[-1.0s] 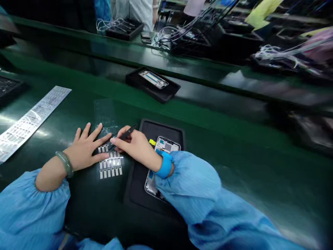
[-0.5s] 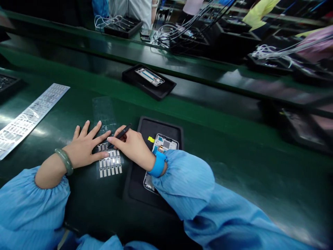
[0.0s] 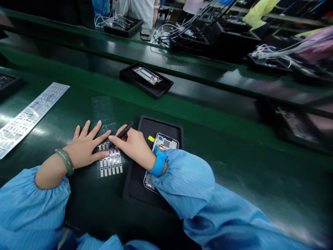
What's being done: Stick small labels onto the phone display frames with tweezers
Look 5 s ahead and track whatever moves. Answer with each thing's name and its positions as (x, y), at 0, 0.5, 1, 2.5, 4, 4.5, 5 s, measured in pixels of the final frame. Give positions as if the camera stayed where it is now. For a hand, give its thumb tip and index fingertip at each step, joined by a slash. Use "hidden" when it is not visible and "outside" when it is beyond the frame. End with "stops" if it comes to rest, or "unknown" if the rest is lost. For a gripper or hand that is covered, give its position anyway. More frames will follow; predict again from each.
black tweezers: (122, 132) (124, 132) (127, 130) (192, 147) (185, 159) stops
clear sheet of small labels: (107, 138) (110, 137) (113, 133) (121, 129) stops
black tray with phone display frame: (154, 165) (154, 165) (154, 165) (166, 188) (163, 189) stops
small white label: hidden hidden hidden (162, 145) (160, 154) stops
left hand: (108, 152)/(109, 131) (110, 154)/(112, 132) (111, 149)/(112, 142) (151, 226)/(153, 216) (151, 167)/(152, 160) (151, 166)/(152, 160) (150, 166)/(156, 158)
right hand: (110, 137)/(116, 138) (112, 134)/(117, 136) (114, 133)/(120, 136) (177, 142)/(180, 143) (169, 153)/(173, 155) stops

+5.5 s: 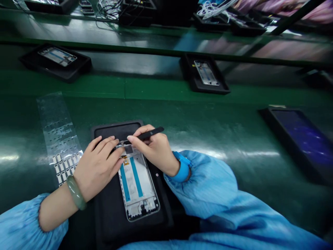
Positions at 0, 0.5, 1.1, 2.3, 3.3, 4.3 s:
black tweezers: (145, 135) (144, 133) (142, 136) (136, 134) (130, 147) (139, 139)
right hand: (130, 135)/(135, 136) (129, 135)/(131, 132) (130, 137)/(129, 136) (125, 137)/(125, 136) (124, 142)/(123, 144) (127, 139)/(127, 140)

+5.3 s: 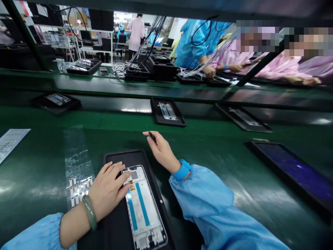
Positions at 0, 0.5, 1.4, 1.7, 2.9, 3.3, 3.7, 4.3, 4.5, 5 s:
black tweezers: (152, 136) (156, 127) (156, 131) (139, 209) (103, 149) (104, 147) (104, 147) (139, 157) (137, 156) (131, 163)
clear sheet of small labels: (78, 165) (78, 165) (80, 140) (88, 148) (88, 150) (89, 150) (90, 151) (84, 160) (84, 163) (85, 158)
black tray with phone display frame: (138, 205) (125, 142) (109, 110) stops
black tray with phone display frame: (168, 112) (168, 112) (165, 122) (153, 168) (135, 201) stops
small white label: hidden hidden hidden hidden hidden hidden (89, 162) (120, 170) (116, 169) (109, 177)
left hand: (129, 182)/(132, 174) (119, 184)/(124, 169) (94, 170)/(96, 158) (101, 184)/(106, 175) (90, 165)/(93, 157) (90, 166)/(92, 157) (91, 167)/(91, 154) (80, 180)/(82, 163) (82, 182)/(84, 166) (111, 183)/(110, 186)
right hand: (147, 140)/(143, 135) (150, 127)/(152, 128) (153, 133)/(156, 132) (142, 213)/(141, 208) (94, 152)/(95, 153) (95, 150)/(96, 152) (97, 147)/(98, 149) (130, 156)/(131, 158) (127, 157)/(129, 158) (122, 166)/(123, 165)

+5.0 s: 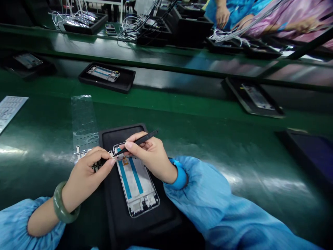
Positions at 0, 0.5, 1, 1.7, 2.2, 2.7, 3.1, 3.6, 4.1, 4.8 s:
black tweezers: (137, 142) (144, 128) (137, 132) (137, 133) (136, 133) (139, 132) (140, 130) (135, 135) (134, 136) (133, 137)
small white label: (111, 153) (123, 141) (120, 146) (119, 146) (120, 146) (120, 145) hidden hidden hidden hidden
left hand: (113, 159)/(113, 162) (118, 165)/(117, 151) (120, 168)/(120, 155) (119, 166)/(120, 155) (118, 164)/(121, 152) (119, 164)/(123, 151) stops
right hand: (126, 144)/(127, 143) (131, 130)/(133, 130) (125, 136)/(129, 135) (125, 137)/(128, 136) (126, 137)/(128, 136) (128, 136)/(129, 134) (127, 133)/(129, 131) (126, 138)/(126, 136) (126, 140)/(125, 138) (123, 140)/(123, 138)

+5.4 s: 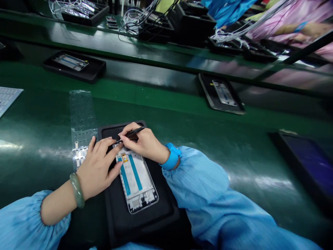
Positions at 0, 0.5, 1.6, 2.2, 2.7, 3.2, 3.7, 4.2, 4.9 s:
black tweezers: (131, 134) (129, 134) (130, 135) (122, 140) (160, 112) (143, 124) (190, 105) (195, 103) (185, 115)
black tray with phone display frame: (137, 178) (137, 178) (133, 175) (132, 174) (138, 176) (136, 179) (147, 115) (136, 78) (136, 78)
black tray with phone display frame: (222, 94) (222, 94) (222, 94) (222, 94) (222, 94) (222, 94) (222, 94) (204, 85) (197, 99)
left hand: (120, 161)/(123, 146) (119, 161)/(123, 146) (119, 160)/(122, 147) (119, 161)/(120, 149) (119, 159)/(123, 146) (119, 161)/(124, 151) (104, 160)/(107, 147) (104, 159)/(108, 147) (101, 157)/(107, 146)
right hand: (122, 137)/(122, 136) (121, 137)/(121, 136) (123, 137)/(122, 136) (118, 140)/(117, 139) (153, 109)/(148, 110) (137, 129)/(139, 123) (179, 106)/(184, 110) (189, 102)/(196, 101) (181, 116)/(185, 114)

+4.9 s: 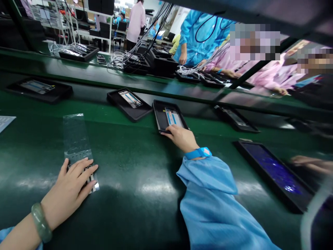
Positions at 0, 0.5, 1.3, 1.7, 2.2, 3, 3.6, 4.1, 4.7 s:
black tweezers: (166, 132) (128, 192) (101, 151) (91, 152) (89, 154) (142, 158) (143, 159) (141, 160) (140, 160)
black tray with phone display frame: (171, 120) (150, 159) (129, 197) (129, 197) (129, 197) (129, 197) (130, 202) stops
small white label: hidden (70, 168) (70, 168) (70, 168) hidden hidden (124, 163) stops
left hand: (93, 180)/(99, 167) (72, 171)/(76, 153) (80, 172)/(80, 149) (83, 177)/(85, 153) (83, 176)/(87, 155) (101, 182)/(106, 172) (113, 182)/(117, 172) stops
right hand: (163, 133)/(167, 132) (125, 196)/(129, 186) (88, 157)/(88, 152) (78, 157)/(83, 156) (78, 157)/(81, 157) (130, 157)/(131, 155) (130, 158)/(131, 156) (127, 159)/(129, 158) (127, 160)/(128, 158)

